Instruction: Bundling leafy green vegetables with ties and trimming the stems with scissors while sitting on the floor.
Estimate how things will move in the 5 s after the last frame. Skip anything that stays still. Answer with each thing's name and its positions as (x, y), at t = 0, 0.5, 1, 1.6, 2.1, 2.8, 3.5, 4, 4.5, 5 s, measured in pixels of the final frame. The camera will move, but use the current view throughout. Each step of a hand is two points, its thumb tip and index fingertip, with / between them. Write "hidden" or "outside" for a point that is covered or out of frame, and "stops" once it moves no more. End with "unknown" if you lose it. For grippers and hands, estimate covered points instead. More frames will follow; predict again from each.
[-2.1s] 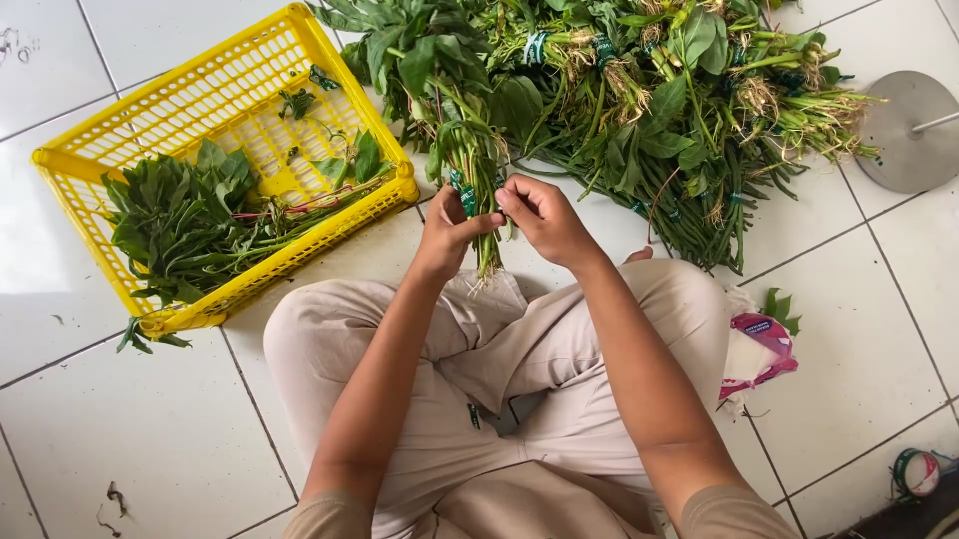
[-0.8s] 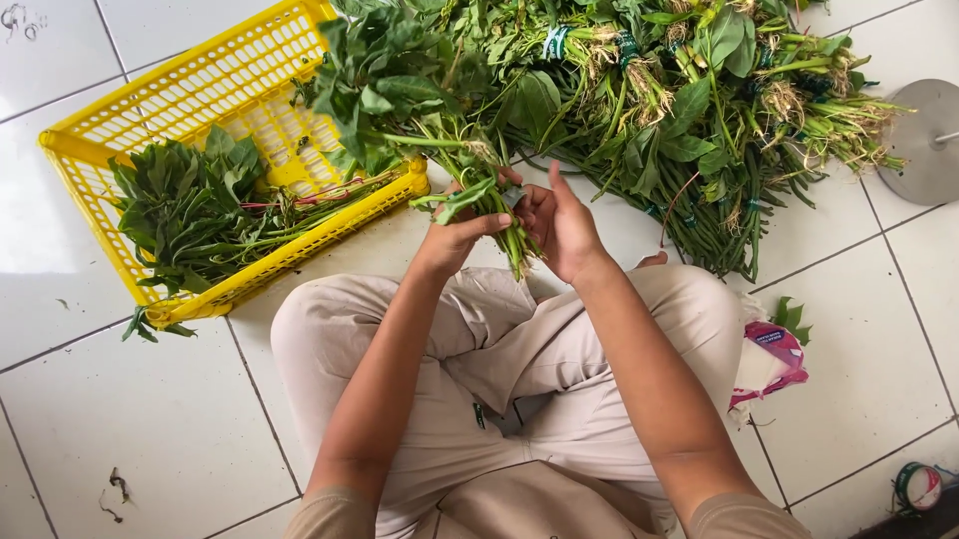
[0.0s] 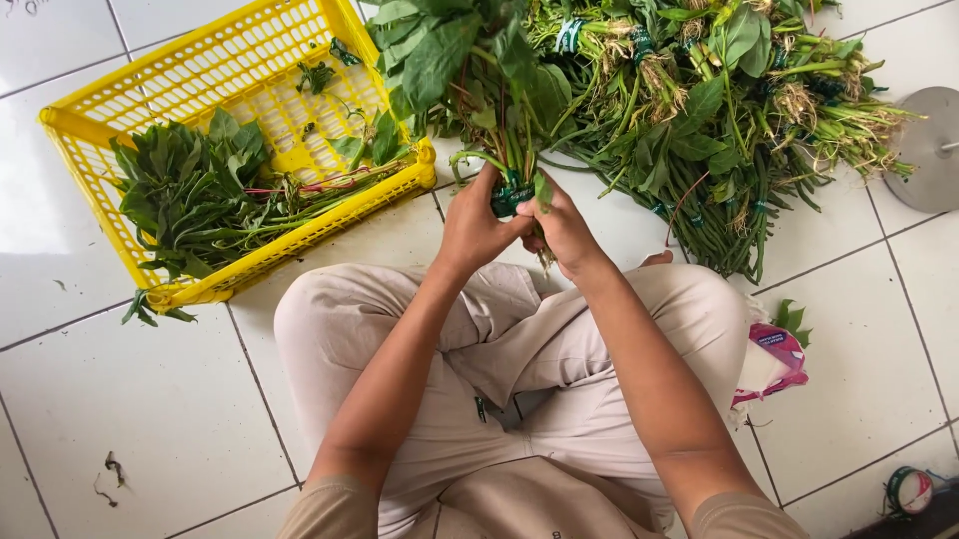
bunch of red-stemmed leafy greens: (479, 82) (500, 78) (504, 76) (496, 76) (486, 76) (474, 89) (464, 87) (482, 96) stops
green printed tape tie: (511, 196) (534, 183) (531, 181) (532, 185) (511, 179) (508, 185) (512, 180) (523, 185) (519, 190) (526, 186)
left hand: (532, 216)/(508, 174) (532, 200)/(506, 204) (516, 190)/(513, 198) (514, 192)/(511, 199) (508, 183)/(507, 202) (507, 194)/(509, 202) (515, 194)/(514, 199) (507, 183)/(488, 179) (502, 173)/(497, 162) (500, 178)/(506, 170)
right hand: (521, 206)/(519, 165) (563, 186)/(546, 183) (535, 205)/(533, 179) (536, 208)/(536, 168) (530, 199)/(525, 183) (526, 199)/(526, 195) (538, 192)/(537, 195) (545, 191)/(545, 212) (535, 200)/(536, 205) (542, 199)/(540, 169)

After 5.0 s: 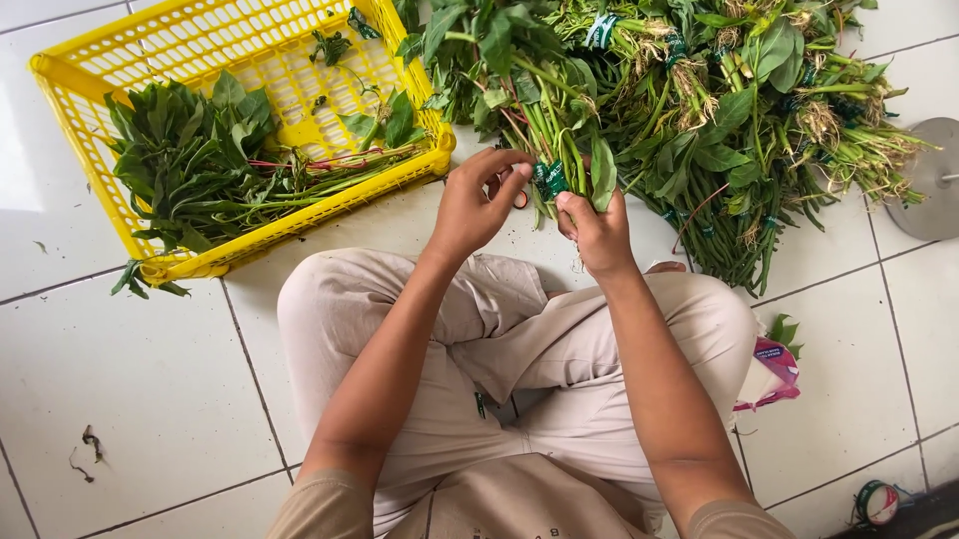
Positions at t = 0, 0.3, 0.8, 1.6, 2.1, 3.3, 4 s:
bunch of red-stemmed leafy greens: (512, 90) (495, 93) (485, 94) (539, 76) (573, 63) (617, 50) (596, 52)
green printed tape tie: (550, 180) (541, 186) (540, 191) (560, 170) (590, 164) (617, 176) (599, 180)
left hand: (526, 169)/(532, 162) (522, 168)/(519, 174) (513, 188)/(514, 186) (530, 171)/(538, 166) (545, 185)/(543, 187) (553, 209)/(555, 213) (525, 202)/(538, 165)
right hand: (564, 194)/(565, 164) (558, 200)/(561, 167) (552, 206)/(554, 176) (579, 176)/(574, 186) (603, 168)/(606, 174) (628, 152)/(632, 162) (603, 163)/(608, 159)

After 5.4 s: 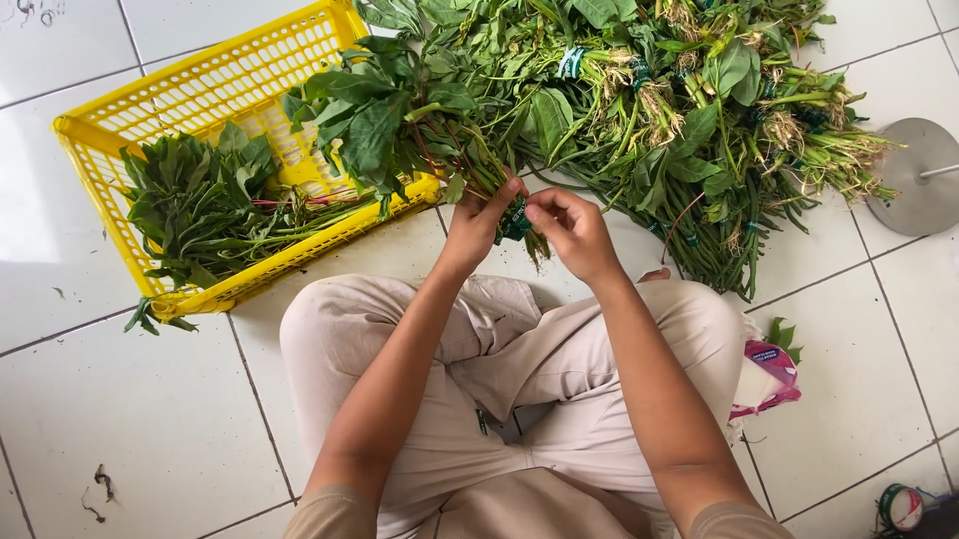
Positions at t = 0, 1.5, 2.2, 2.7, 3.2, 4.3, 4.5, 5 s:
bunch of red-stemmed leafy greens: (412, 132) (347, 151) (376, 159) (384, 169) (371, 185) (374, 185) (383, 187) (382, 195)
green printed tape tie: (515, 220) (475, 193) (503, 214) (508, 225) (505, 215) (504, 206) stops
left hand: (517, 182)/(527, 192) (454, 153)/(469, 168) (498, 187)/(496, 177) (513, 198)/(504, 189) (486, 167)/(475, 166) (500, 182)/(483, 168) (501, 183)/(483, 167) (497, 175)/(478, 162)
right hand: (529, 214)/(526, 211) (497, 218)/(501, 206) (539, 209)/(518, 205) (534, 208)/(525, 212) (527, 213)/(520, 223) (518, 212)/(547, 231) (514, 216)/(552, 203) (509, 216)/(511, 213)

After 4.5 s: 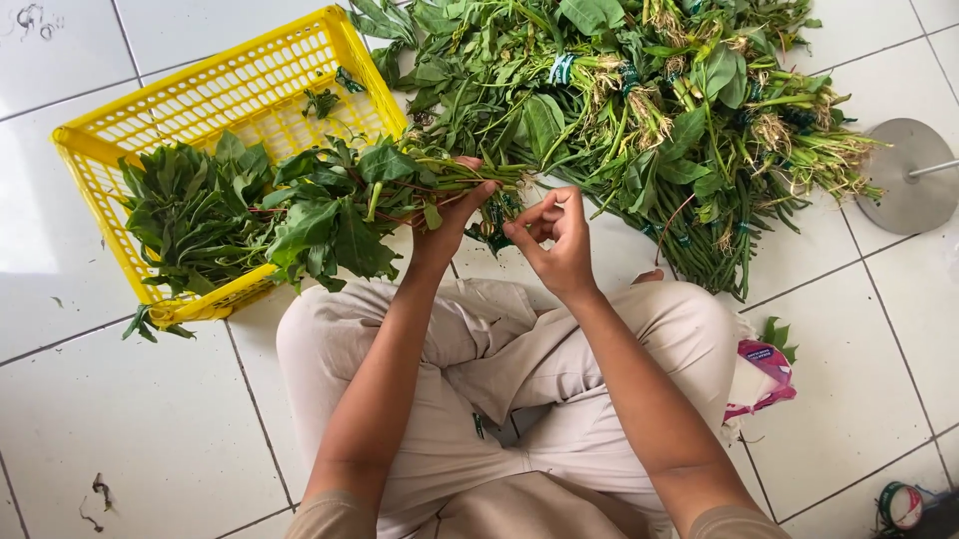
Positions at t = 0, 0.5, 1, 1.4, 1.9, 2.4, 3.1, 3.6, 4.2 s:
bunch of red-stemmed leafy greens: (378, 195) (377, 202) (338, 193) (328, 172) (361, 146) (385, 140) (402, 132) (385, 136) (284, 172)
green printed tape tie: (498, 214) (503, 215) (505, 218) (554, 230) (561, 216) (541, 230) (533, 235) (521, 242) (434, 218)
left hand: (494, 190)/(476, 175) (489, 182)/(471, 169) (441, 157)/(422, 147) (445, 155)/(428, 149) (461, 167)/(461, 174) (497, 201)/(482, 183) (503, 216)/(494, 194) (500, 196)/(480, 175) (325, 170)/(277, 157)
right hand: (507, 222)/(543, 209) (502, 223)/(503, 220) (516, 236)/(523, 242) (566, 205)/(574, 237) (544, 198)/(558, 202) (510, 217)/(515, 186) (496, 227)/(497, 222) (493, 232)/(490, 226) (409, 217)/(398, 195)

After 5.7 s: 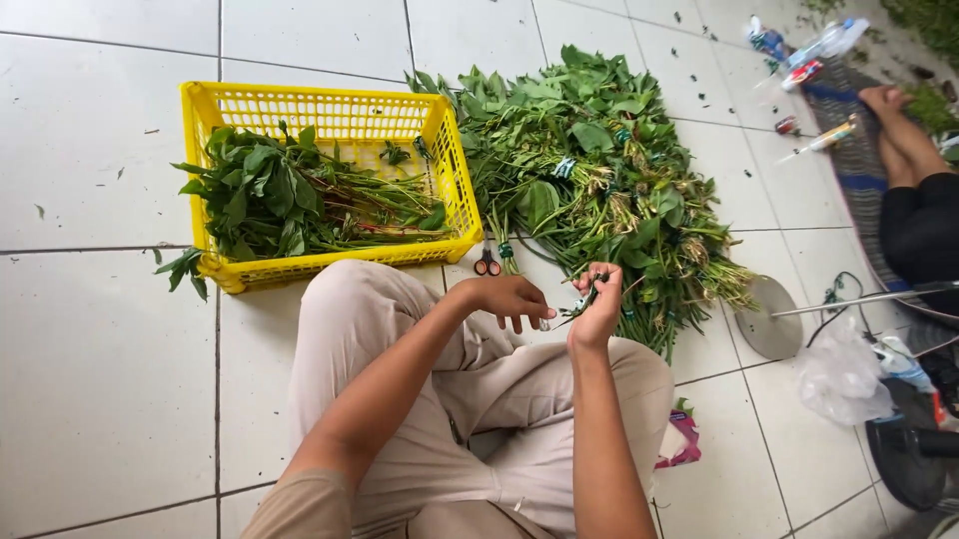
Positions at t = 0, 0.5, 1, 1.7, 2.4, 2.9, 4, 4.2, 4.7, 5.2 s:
green printed tape tie: (590, 292) (584, 335) (578, 373) (531, 305) (505, 318) (504, 320) (516, 301) stops
left hand: (548, 316)/(542, 320) (566, 327)/(570, 321) (572, 381)/(579, 369) (504, 307)/(513, 305) (483, 339)/(465, 321) (496, 326)/(486, 290) (525, 204)/(524, 196) (526, 196)/(519, 196) (546, 199)/(524, 214) (572, 241)/(561, 241)
right hand: (595, 280)/(598, 274) (586, 346)/(594, 351) (593, 369)/(580, 347) (542, 302)/(537, 304) (518, 306)/(508, 321) (512, 312)/(507, 324) (564, 187)/(577, 170) (562, 196)/(578, 178) (559, 215)/(577, 207) (586, 258)/(586, 262)

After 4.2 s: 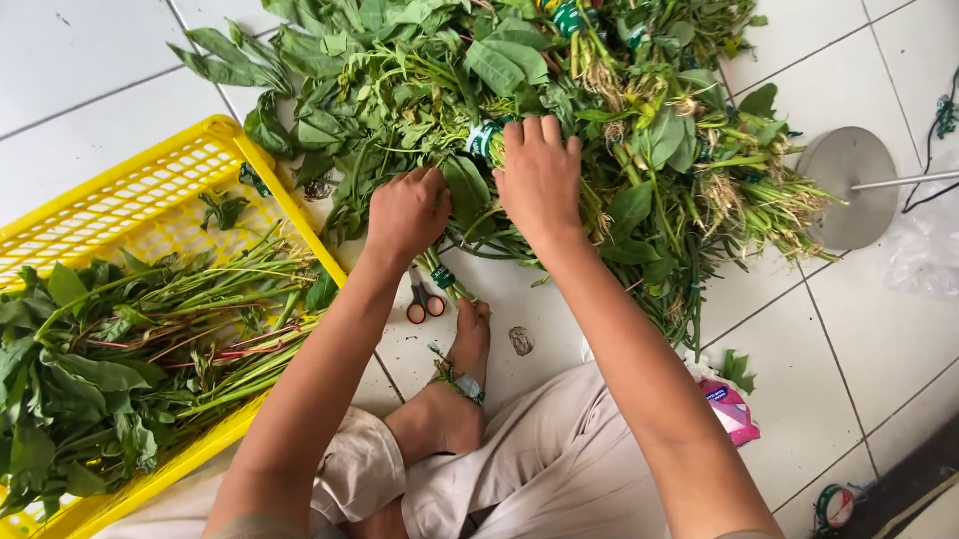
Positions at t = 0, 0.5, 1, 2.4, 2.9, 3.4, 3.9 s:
bunch of greens with blue-green tie: (453, 127) (458, 158) (450, 240) (331, 356) (343, 323) (317, 280) (312, 298)
black and orange scissors: (423, 301) (423, 301) (423, 301) (423, 301) (429, 299) (436, 296) (446, 288)
left hand: (444, 189)/(434, 192) (466, 217)/(440, 249) (500, 399)/(495, 346) (411, 472)/(400, 389) (414, 468)/(366, 369) (386, 410)/(347, 335) (387, 424)/(319, 338)
right hand: (499, 172)/(515, 134) (488, 258)/(516, 233) (539, 387)/(546, 369) outside/(403, 507) (409, 463)/(427, 385) (440, 318)/(432, 304) (448, 321)/(453, 297)

